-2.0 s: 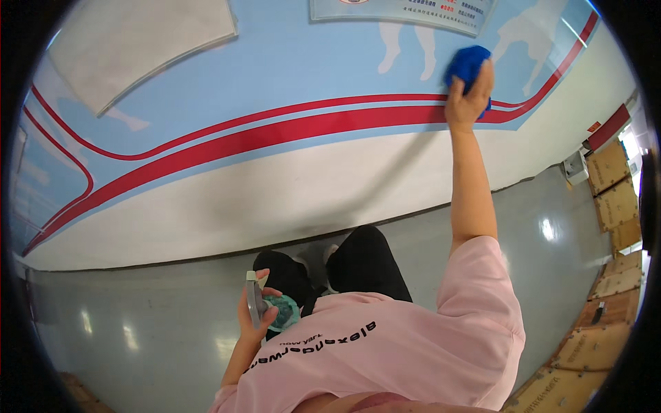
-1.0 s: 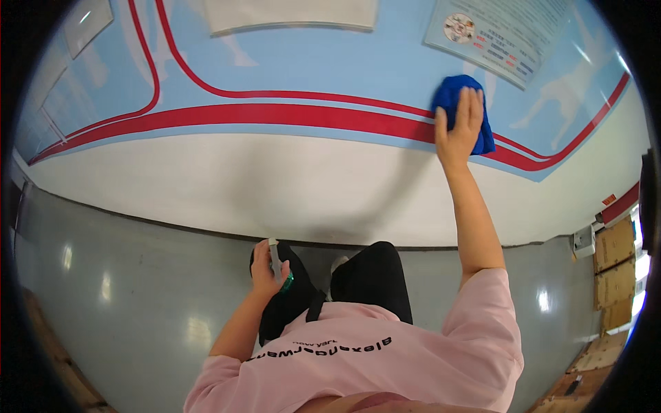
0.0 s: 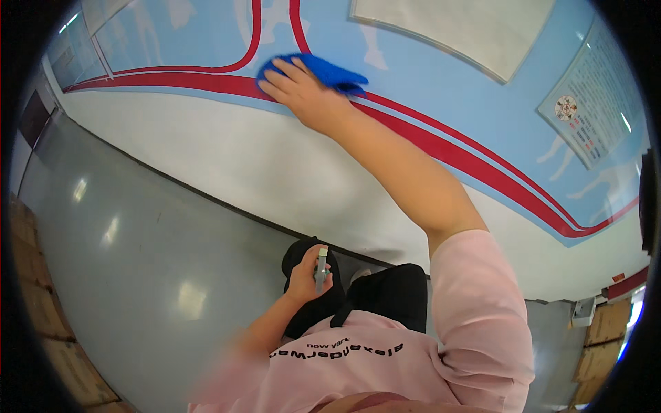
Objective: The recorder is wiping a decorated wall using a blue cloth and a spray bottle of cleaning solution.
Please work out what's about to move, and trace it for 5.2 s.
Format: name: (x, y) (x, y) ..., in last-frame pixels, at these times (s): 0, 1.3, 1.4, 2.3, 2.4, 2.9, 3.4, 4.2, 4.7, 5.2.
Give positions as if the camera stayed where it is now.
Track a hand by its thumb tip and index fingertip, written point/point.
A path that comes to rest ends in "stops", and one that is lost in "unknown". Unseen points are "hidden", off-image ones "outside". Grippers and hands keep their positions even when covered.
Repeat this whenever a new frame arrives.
blue cloth: (310, 75) (438, 158) (426, 142) (538, 217) (534, 210) (519, 188) (583, 204) (495, 124) (470, 165) (604, 107)
right hand: (289, 95)/(264, 81) (416, 163)/(415, 141) (404, 145)/(398, 122) (532, 215)/(551, 215) (527, 206)/(548, 208) (503, 188)/(523, 176) (578, 198)/(593, 208) (464, 123)/(472, 92) (441, 172)/(429, 154) (564, 28)/outside

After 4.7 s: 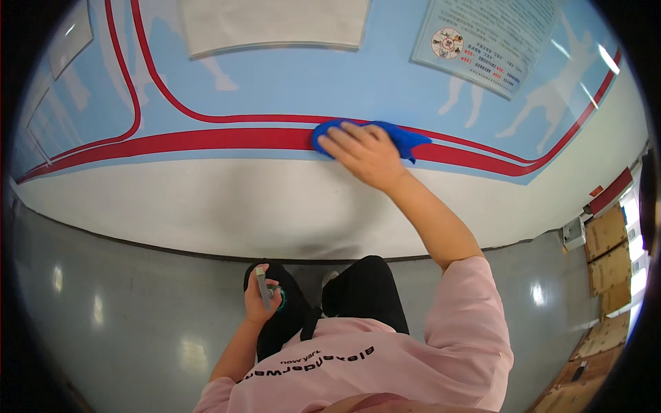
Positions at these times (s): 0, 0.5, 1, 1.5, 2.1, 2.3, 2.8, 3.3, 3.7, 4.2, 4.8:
blue cloth: (370, 137) (492, 15) (453, 40) (418, 66) (409, 72) (415, 58) (494, 37) (545, 31) (571, 32) (573, 42) (574, 51)
right hand: (344, 154)/(321, 141) outside unknown

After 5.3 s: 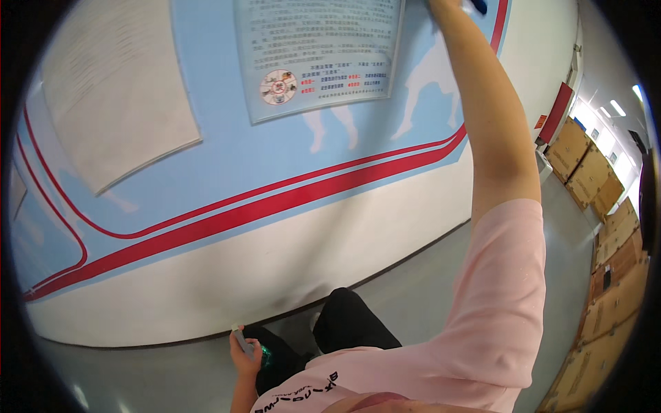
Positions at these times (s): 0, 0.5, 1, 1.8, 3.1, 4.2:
blue cloth: (476, 6) (511, 27) (489, 97) (463, 37) (473, 121) (214, 165)
right hand: outside outside (477, 93)/(492, 86) outside (467, 111)/(479, 106) (197, 201)/(172, 184)

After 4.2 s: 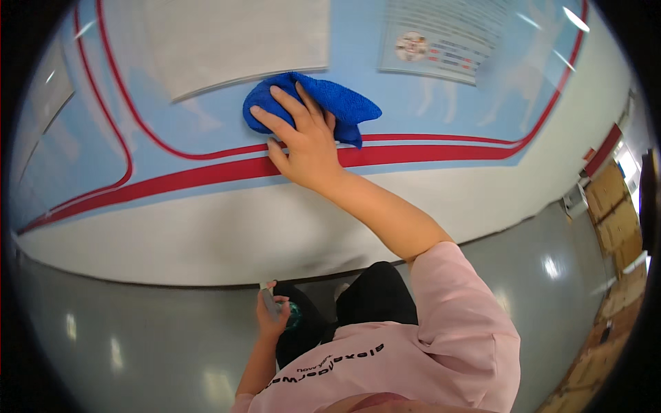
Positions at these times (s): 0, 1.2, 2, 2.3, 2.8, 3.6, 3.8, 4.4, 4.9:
blue cloth: (308, 106) (276, 160) (452, 163) (382, 177) (335, 187) (500, 166) (506, 172) (511, 152) (449, 133)
right hand: (276, 141)/(255, 116) (265, 189)/(243, 181) (440, 171)/(456, 154) (363, 195)/(363, 172) (320, 202)/(306, 188) (497, 165)/(508, 156) (506, 169)/(515, 163) (514, 138)/(524, 134) (417, 138)/(432, 115)

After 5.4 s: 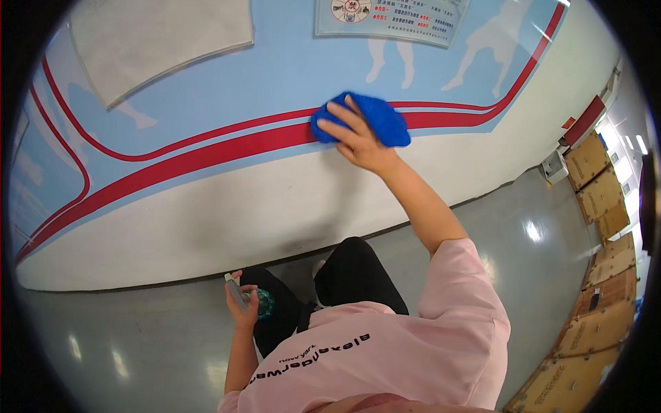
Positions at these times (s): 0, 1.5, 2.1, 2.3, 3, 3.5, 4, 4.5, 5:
blue cloth: (364, 120) (298, 80) (140, 119) (115, 147) (178, 171) (362, 132) (435, 121) (287, 98) (258, 143)
left hand: (252, 293)/(235, 276) (256, 292)/(239, 276) (263, 290)/(243, 273) stops
right hand: (339, 141)/(318, 125) (271, 113)/(244, 89) (140, 152)/(113, 154) (114, 174)/(104, 179) (177, 194)/(157, 188) (348, 150)/(327, 136) (419, 122)/(437, 104) (251, 128)/(229, 101) (249, 167)/(222, 162)

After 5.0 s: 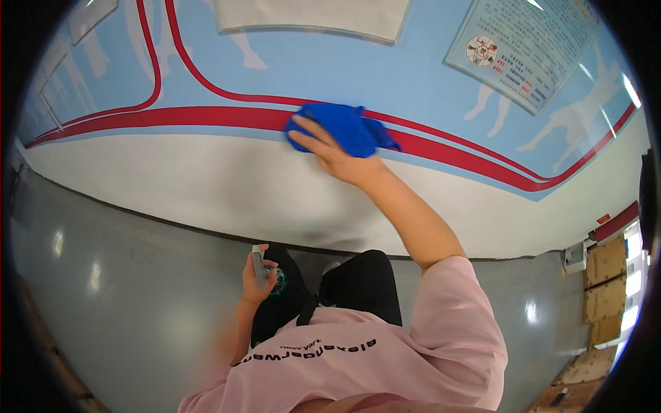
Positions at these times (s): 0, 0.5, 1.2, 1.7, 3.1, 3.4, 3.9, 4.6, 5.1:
blue cloth: (341, 129) (525, 172) (525, 177) (526, 176) (233, 73) (331, 67) (523, 156) (424, 116) (403, 96)
green spray bottle: (274, 271) (276, 270) (323, 200) (287, 181) (272, 271) stops
right hand: (322, 148)/(299, 133) (509, 166)/(529, 159) (512, 168)/(532, 166) (512, 167)/(533, 166) (215, 97)/(198, 85) (295, 93)/(273, 63) (505, 148)/(529, 140) (395, 134)/(379, 105) (361, 106)/(373, 71)

